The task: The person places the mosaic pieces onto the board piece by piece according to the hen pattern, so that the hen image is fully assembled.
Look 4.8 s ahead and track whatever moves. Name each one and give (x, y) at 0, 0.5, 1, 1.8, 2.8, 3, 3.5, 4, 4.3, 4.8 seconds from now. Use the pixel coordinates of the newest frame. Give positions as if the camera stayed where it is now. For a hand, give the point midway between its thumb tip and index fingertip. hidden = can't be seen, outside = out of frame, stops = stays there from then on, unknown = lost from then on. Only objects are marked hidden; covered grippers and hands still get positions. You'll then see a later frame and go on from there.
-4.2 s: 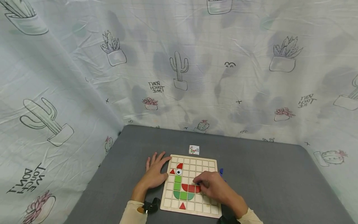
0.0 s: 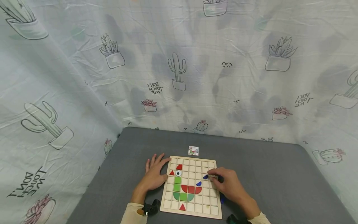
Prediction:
blue semicircle mosaic piece: (220, 177) (220, 177) (220, 178) (220, 180) (205, 185) stops
right hand: (209, 178) (226, 184) (221, 184) (218, 184) (201, 188) (202, 187) (216, 176) (217, 178) stops

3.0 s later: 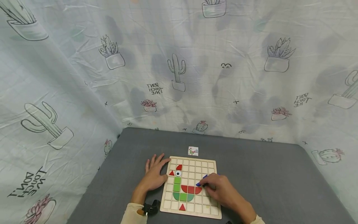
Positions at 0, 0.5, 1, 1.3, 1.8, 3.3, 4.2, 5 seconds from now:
blue semicircle mosaic piece: (222, 182) (222, 182) (222, 182) (220, 180) (220, 178) (204, 193) stops
blue semicircle mosaic piece: (224, 191) (224, 191) (224, 191) (224, 191) (224, 191) hidden (225, 191) (231, 195)
right hand: (202, 188) (216, 176) (217, 178) (219, 179) (217, 180) (200, 198) (222, 193) (231, 198)

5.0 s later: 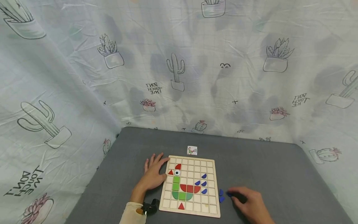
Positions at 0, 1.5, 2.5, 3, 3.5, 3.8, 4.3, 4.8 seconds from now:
blue semicircle mosaic piece: (229, 194) (210, 175) stops
blue semicircle mosaic piece: (221, 193) (221, 193) (221, 193) (221, 193) (226, 191) (232, 195) (226, 189) (212, 183)
right hand: (229, 197) (208, 176) (208, 178) (217, 185) (226, 193) (231, 198) (224, 192) (210, 186)

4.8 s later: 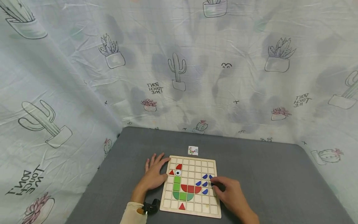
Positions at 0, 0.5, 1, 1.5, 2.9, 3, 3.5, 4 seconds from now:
blue semicircle mosaic piece: hidden hidden hidden (224, 198) (225, 191) (220, 189) (213, 190) (213, 191)
right hand: (211, 186) (209, 186) (216, 187) (220, 199) (222, 192) (218, 191) (209, 192) (209, 194)

